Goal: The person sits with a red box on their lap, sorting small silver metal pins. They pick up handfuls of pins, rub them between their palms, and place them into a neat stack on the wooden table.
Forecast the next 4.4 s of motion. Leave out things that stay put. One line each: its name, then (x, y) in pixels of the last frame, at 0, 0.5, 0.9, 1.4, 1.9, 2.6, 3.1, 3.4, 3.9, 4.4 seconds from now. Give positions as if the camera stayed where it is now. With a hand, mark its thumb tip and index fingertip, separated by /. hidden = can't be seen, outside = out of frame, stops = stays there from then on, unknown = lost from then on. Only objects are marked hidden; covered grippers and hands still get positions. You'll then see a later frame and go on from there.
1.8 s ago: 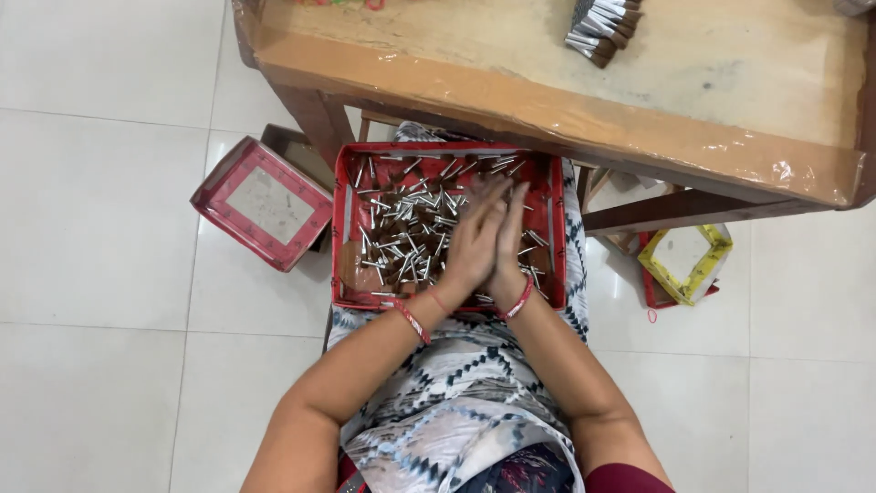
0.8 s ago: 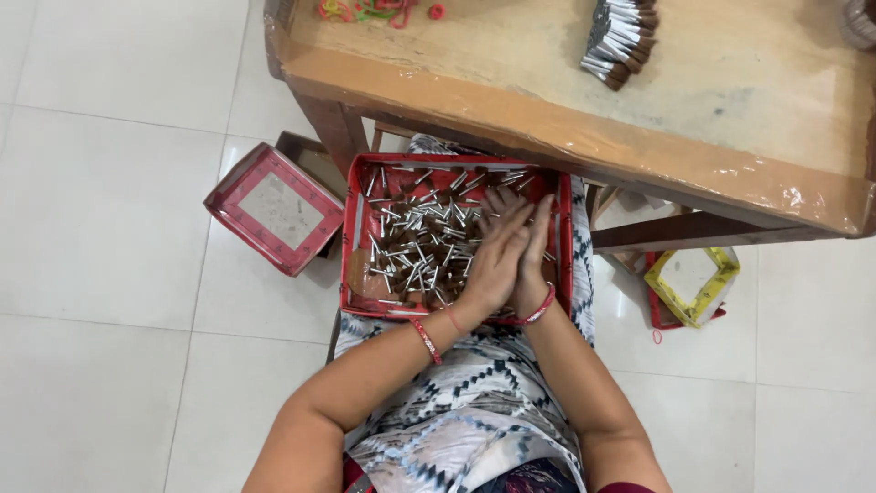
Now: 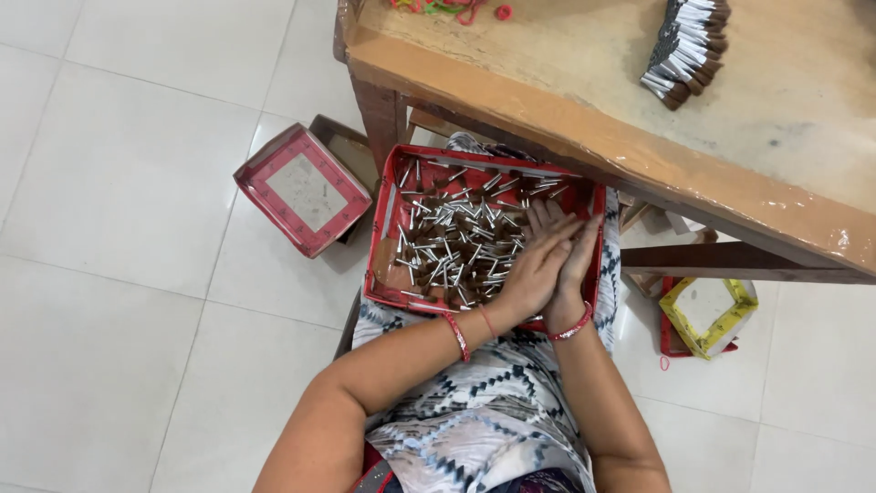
left hand: (562, 241)/(572, 217) (567, 230)/(580, 209) (572, 224)/(587, 204) (568, 233)/(579, 212) (579, 239)/(587, 214) (560, 219)/(565, 201) (552, 213)/(555, 187) (561, 227)/(565, 205) (462, 254)/(473, 237) (482, 267)/(485, 255)
right hand: (590, 220)/(547, 199) (595, 220)/(556, 199) (597, 226)/(568, 203) (594, 227)/(557, 200) (598, 220)/(553, 198) (600, 220)/(560, 201) (597, 220)/(556, 207) (604, 223)/(569, 201) (512, 329)/(520, 309) (547, 341)/(552, 325)

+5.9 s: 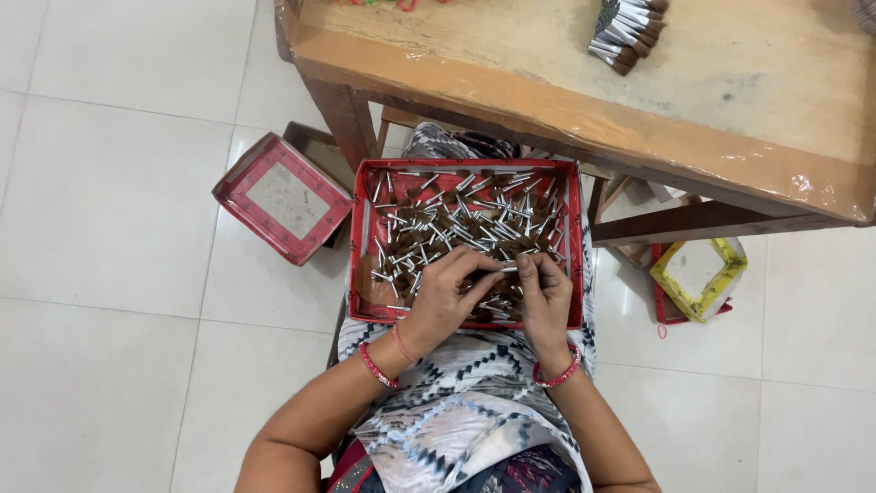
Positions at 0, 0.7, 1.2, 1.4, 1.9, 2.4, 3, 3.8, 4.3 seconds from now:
left hand: (497, 278)/(499, 264) (491, 278)/(487, 229) (489, 280)/(491, 238) (491, 283)/(497, 245) (495, 284)/(503, 230) (469, 247)/(469, 237) (454, 265)/(454, 251) (463, 296)/(475, 286) (465, 289)/(469, 274)
right hand: (528, 258)/(513, 268) (521, 258)/(515, 260) (523, 261)/(510, 263) (508, 276)/(506, 265) (518, 276)/(515, 265) (582, 258)/(599, 252) (561, 282)/(575, 256) (546, 278)/(551, 275) (505, 306)/(502, 288)

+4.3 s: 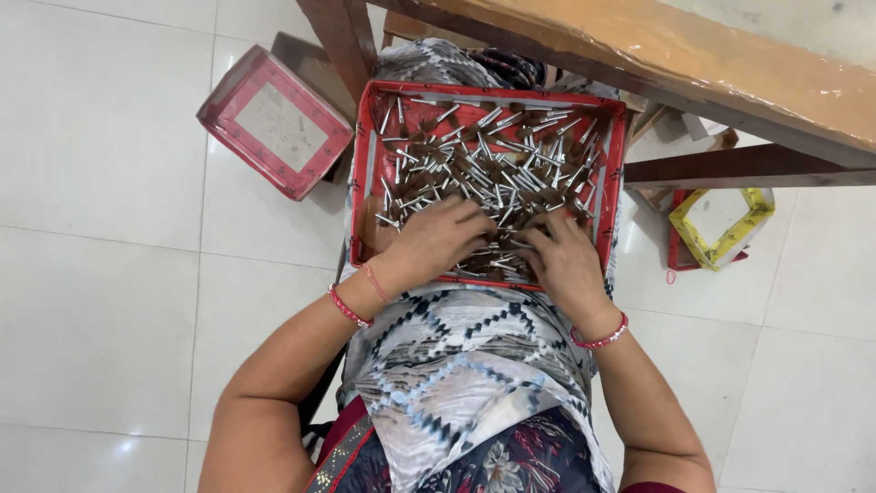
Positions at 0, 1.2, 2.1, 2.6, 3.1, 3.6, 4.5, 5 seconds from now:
left hand: (479, 237)/(485, 221) (512, 218)/(495, 205) (508, 230)/(524, 209) (528, 266)/(530, 243) (514, 214)/(511, 201) (512, 225)/(516, 211) (510, 228)/(508, 212) (530, 195)/(531, 182)
right hand: (522, 256)/(520, 236) (561, 217)/(563, 206) (538, 264)/(546, 240) outside outside outside outside outside

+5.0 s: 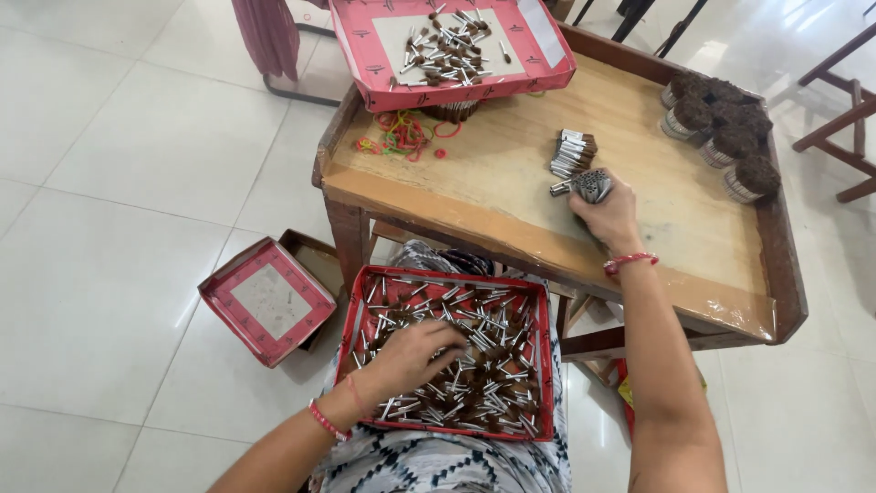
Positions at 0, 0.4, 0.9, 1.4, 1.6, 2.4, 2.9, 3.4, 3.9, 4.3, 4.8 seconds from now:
bundle of silver pins with brown bristles: (590, 185) (599, 197) (582, 205) (575, 207) (568, 225) (486, 308) (467, 308) stops
left hand: (459, 356)/(460, 346) (555, 229)/(555, 197) (570, 229)/(575, 173) (554, 200)/(573, 182) (547, 221)/(570, 193) (483, 281)/(493, 263) (458, 269)/(476, 267) (468, 271)/(469, 263) (452, 277)/(465, 268) (458, 266)/(475, 263) (470, 282)/(487, 255)
right hand: (570, 194)/(581, 180) (578, 198)/(580, 195) (575, 201)/(578, 192) (567, 204)/(568, 193) (562, 219)/(557, 210) (488, 295)/(482, 295) (491, 287)/(479, 282) (494, 286)/(472, 288) (499, 296)/(481, 285) (496, 288)/(479, 282) (488, 289)/(470, 280)

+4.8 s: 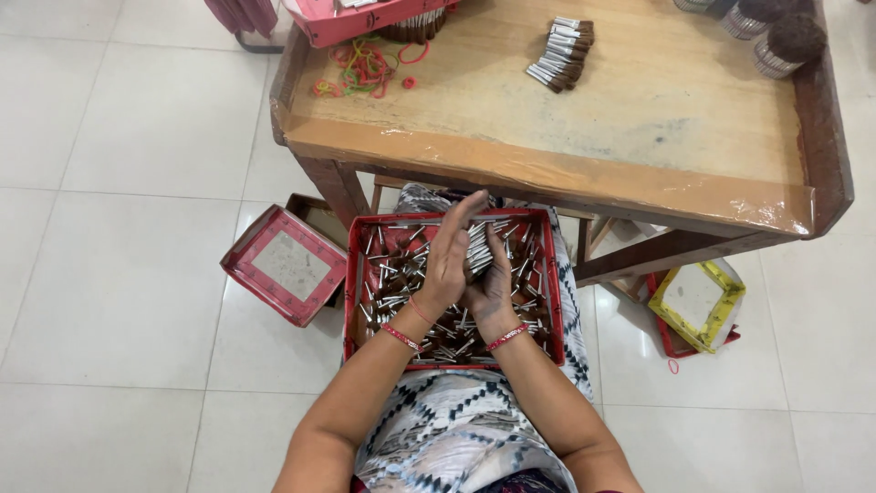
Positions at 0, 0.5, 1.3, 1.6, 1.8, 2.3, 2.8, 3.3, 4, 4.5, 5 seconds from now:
left hand: (461, 229)/(479, 195) (420, 210)/(449, 191) (480, 217)/(482, 197) (500, 239)/(503, 212) (496, 227)/(497, 204) (503, 230)/(501, 204) (493, 216)/(491, 193) (487, 209)/(491, 192) (512, 234)/(519, 218) (510, 234)/(516, 215) (495, 212)/(499, 188)
right hand: (493, 229)/(473, 223) (485, 230)/(479, 229) (501, 235)/(473, 228) (509, 239)/(490, 227) (514, 247)/(500, 234) (519, 250)/(517, 231) (508, 237)/(486, 225) (509, 228)/(487, 223) (522, 227)/(495, 218) (518, 234)/(494, 219) (508, 218)/(486, 211)

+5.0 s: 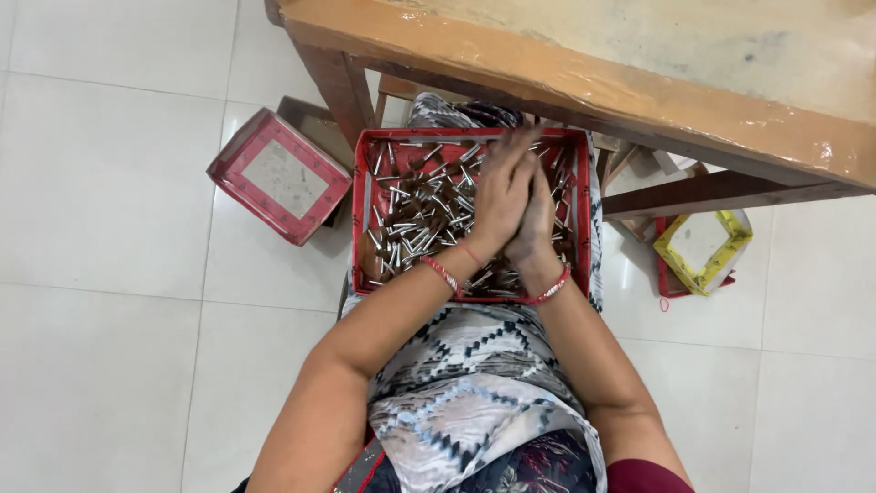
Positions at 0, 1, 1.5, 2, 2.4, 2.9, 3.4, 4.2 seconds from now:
left hand: (530, 157)/(538, 127) (525, 169)/(534, 144) (527, 181)/(536, 157) (524, 182)/(533, 148) (528, 170)/(531, 140) (535, 169)/(537, 139) (542, 167)/(534, 139) (559, 182)/(555, 155)
right hand: (540, 163)/(514, 150) (535, 171)/(510, 151) (537, 172)/(510, 152) (532, 169)/(503, 147) (537, 178)/(516, 164) (544, 185)/(524, 169) (549, 180)/(523, 163) (550, 189)/(520, 155)

